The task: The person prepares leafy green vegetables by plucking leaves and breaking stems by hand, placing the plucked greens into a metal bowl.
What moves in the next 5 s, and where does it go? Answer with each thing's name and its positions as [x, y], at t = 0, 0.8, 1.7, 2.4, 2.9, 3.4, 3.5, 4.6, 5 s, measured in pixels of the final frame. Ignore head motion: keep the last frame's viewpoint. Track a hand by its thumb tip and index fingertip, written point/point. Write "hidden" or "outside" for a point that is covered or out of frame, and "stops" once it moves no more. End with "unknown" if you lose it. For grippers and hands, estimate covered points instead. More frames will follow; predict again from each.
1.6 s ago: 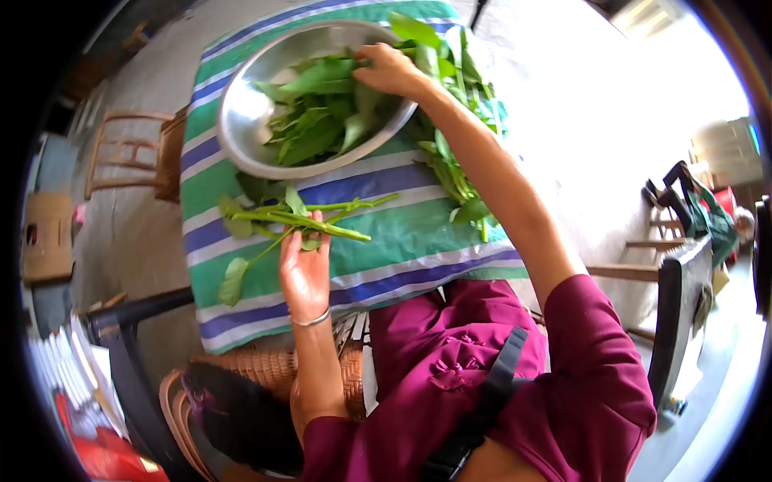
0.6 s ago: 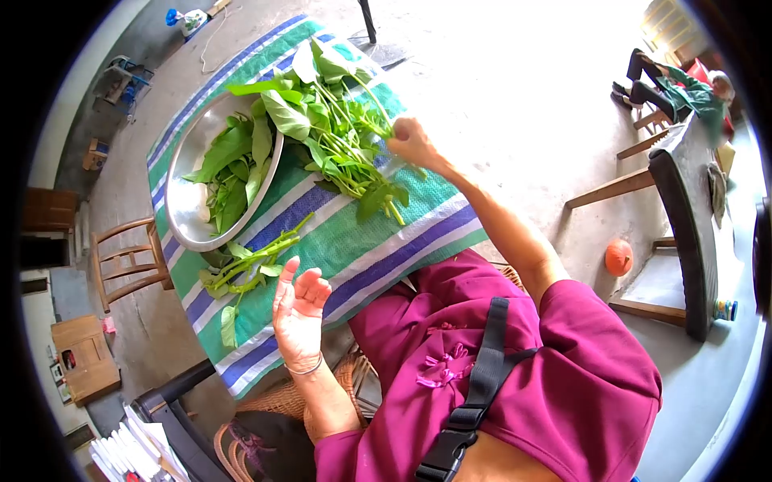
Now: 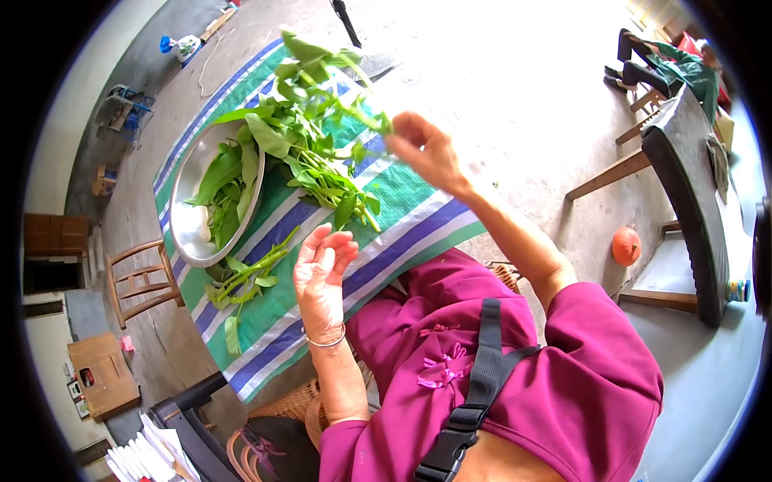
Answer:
leafy water spinach stalk: [334, 94] [300, 212] [309, 228] [307, 230] [308, 212] [294, 216] [297, 214] [316, 193] [312, 196]
handful of broad green leaves: hidden [279, 140] [301, 144] [369, 175] [374, 170] [382, 179] [388, 177] [425, 171] [423, 171]
left hand: [327, 251]/[327, 226] [326, 272]/[327, 254] [315, 315]/[327, 290] [315, 324]/[317, 297] [312, 317]/[316, 291] [300, 313]/[307, 286] [301, 310]/[307, 284] [311, 277]/[325, 279] [317, 279]/[320, 273]
right hand: [387, 142]/[389, 133] [366, 268]/[356, 259] [325, 201]/[313, 211] [362, 200]/[347, 217] [379, 186]/[369, 195] [393, 190]/[379, 204] [397, 190]/[383, 204] [426, 183]/[419, 193] [424, 184]/[417, 193]

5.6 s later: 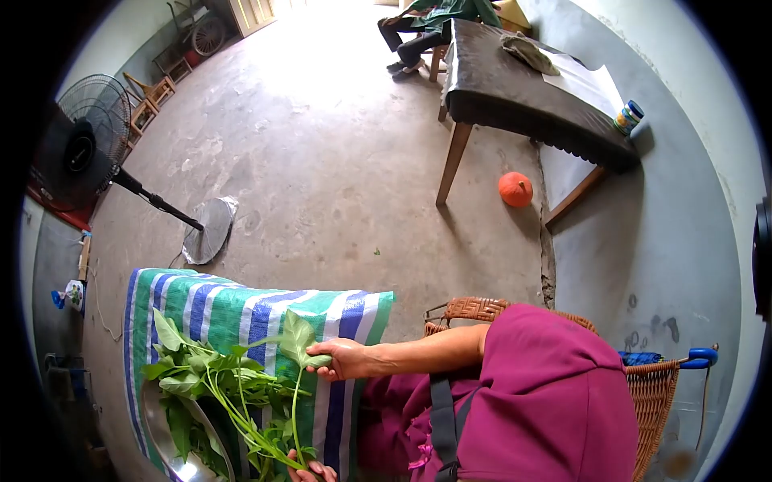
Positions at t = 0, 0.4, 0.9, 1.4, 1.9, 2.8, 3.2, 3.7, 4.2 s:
left hand: [293, 470]/[286, 451] [294, 467]/[283, 452] [290, 456]/[268, 445] [301, 459]/[278, 446] [303, 458]/[287, 445] [303, 458]/[289, 447] stops
right hand: [307, 348]/[308, 355] [308, 345]/[308, 355] [309, 335]/[310, 345] [308, 336]/[309, 345] [309, 336]/[310, 344] [308, 335]/[310, 343] [309, 332]/[307, 345] [313, 337]/[313, 344] [319, 327]/[324, 338]

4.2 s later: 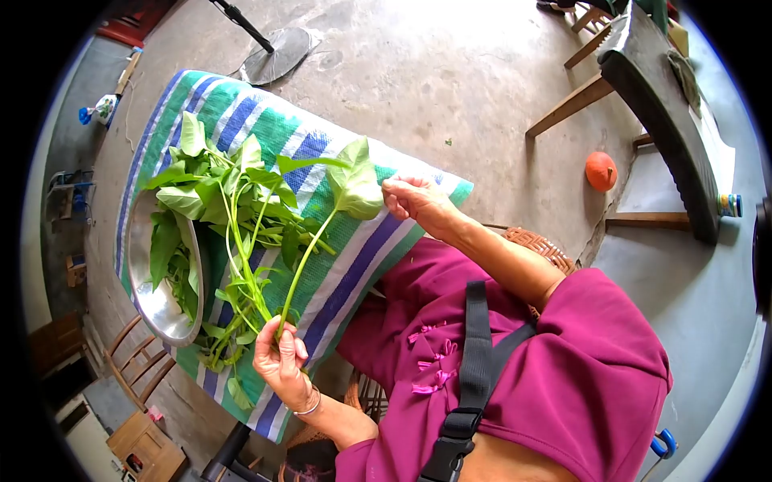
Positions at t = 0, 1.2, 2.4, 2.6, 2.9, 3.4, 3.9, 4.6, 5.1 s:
leafy water spinach stalk: [246, 268] [238, 273] [240, 262] [240, 263] [242, 263] [245, 261] [245, 262] [245, 265] [259, 251]
handful of broad green leaves: [356, 182] [334, 184] [357, 186] [354, 186] [354, 186] [362, 186] [360, 187] [358, 173] [389, 164]
left hand: [288, 332]/[276, 316] [268, 348]/[257, 333] [265, 341]/[255, 324] [270, 341]/[260, 324] [275, 338]/[264, 323] [276, 337]/[265, 320] [278, 335]/[266, 319] [285, 334]/[272, 319] [297, 326]/[296, 315]
right hand: [388, 181]/[387, 196] [342, 209]/[340, 214] [358, 213]/[350, 217] [353, 206]/[352, 217] [354, 205]/[350, 210] [361, 206]/[357, 208] [372, 190]/[363, 198] [355, 221]/[341, 209] [371, 201]/[365, 199]

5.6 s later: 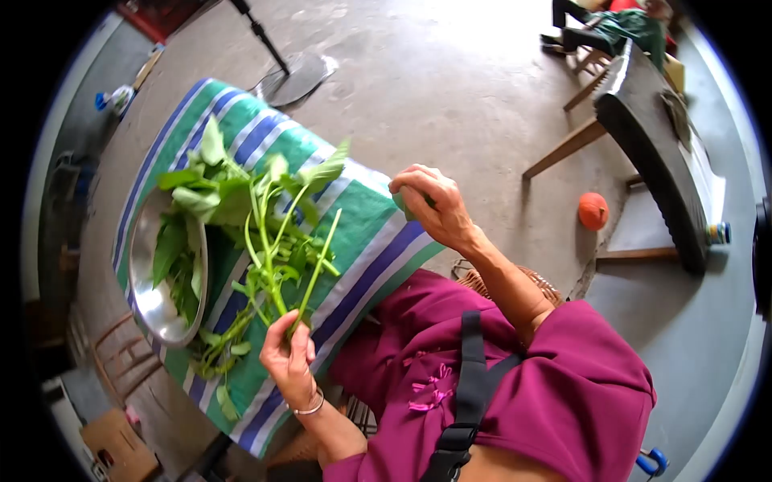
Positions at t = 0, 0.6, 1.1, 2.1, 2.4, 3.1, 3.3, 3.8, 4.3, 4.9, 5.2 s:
leafy water spinach stalk: [268, 259] [271, 267] [280, 260] [302, 255] [306, 247] [299, 241] [303, 240] [302, 239] [289, 230] [293, 237] [287, 228]
handful of broad green leaves: [408, 200] [354, 239] [366, 211] [364, 263] [346, 276] [353, 247] [355, 238] [352, 226] [348, 212] [337, 293] [344, 294]
left hand: [303, 328]/[294, 313] [303, 326]/[296, 312] [300, 320]/[295, 295] [298, 316]/[272, 293] [312, 311]/[313, 309] [299, 312]/[309, 318] [299, 311]/[309, 316] [303, 305]/[311, 311] [279, 308]/[301, 306] [278, 305]/[296, 296] [280, 306]/[294, 295]
right hand: [404, 190]/[398, 187] [341, 282]/[338, 276] [361, 199]/[353, 192] [331, 302]/[325, 297] [326, 286]/[323, 280] [321, 270]/[303, 259] [331, 276]/[307, 270] [323, 272]/[311, 271] [344, 186]/[342, 181] [314, 309]/[300, 300] [323, 314]/[308, 304]

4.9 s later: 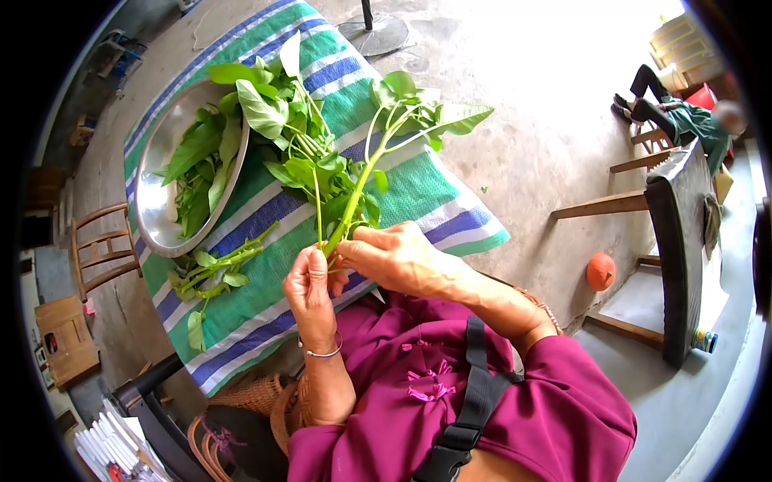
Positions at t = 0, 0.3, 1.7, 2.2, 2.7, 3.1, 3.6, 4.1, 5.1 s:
leafy water spinach stalk: [361, 183] [356, 172] [366, 186] [363, 213] [354, 199] [354, 202] [356, 201] [360, 198] [369, 192]
handful of broad green leaves: [388, 259] [392, 262] [441, 243] [380, 139] [176, 113] [208, 145] hidden hidden hidden
small bunch of pointed green leaves: hidden hidden hidden hidden hidden hidden hidden [478, 173] [470, 203]
left hand: [314, 249]/[334, 246] [315, 251]/[331, 245] [310, 272]/[324, 260] [329, 280]/[338, 276] [323, 279]/[335, 274] [325, 279]/[336, 275] [307, 280]/[323, 277] [316, 283]/[293, 262] [325, 240]/[314, 231]
right hand: [356, 267]/[345, 252] [360, 276]/[349, 260] [433, 188]/[421, 197] [396, 66]/[378, 96] [168, 71]/[171, 86] [197, 136]/[196, 117] [386, 96]/[384, 98] [419, 190]/[409, 179] [459, 175]/[440, 189]

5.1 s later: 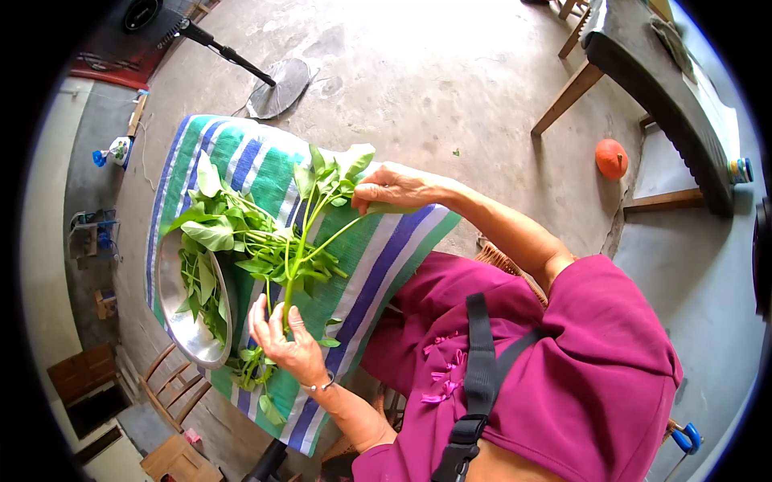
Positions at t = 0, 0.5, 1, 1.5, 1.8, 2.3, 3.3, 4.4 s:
leafy water spinach stalk: [298, 255] [285, 271] [286, 278] [284, 280] [290, 280] [301, 267] [322, 278] [336, 278]
small bunch of pointed green leaves: [388, 205] [390, 246] [400, 253] [386, 223] [372, 243] [350, 275] [372, 187] [407, 207]
left hand: [292, 307]/[282, 305] [272, 330]/[264, 328] [273, 329]/[266, 326] [278, 331]/[269, 327] [285, 327]/[274, 323] [302, 317]/[291, 312] [301, 328]/[292, 318] [303, 329]/[295, 324]
right hand: [357, 193]/[360, 209] [353, 225]/[357, 255] [362, 262]/[365, 268] [353, 182]/[344, 185] [309, 273]/[302, 265] [320, 260]/[314, 260] [349, 217]/[341, 211] [373, 246]/[363, 233]

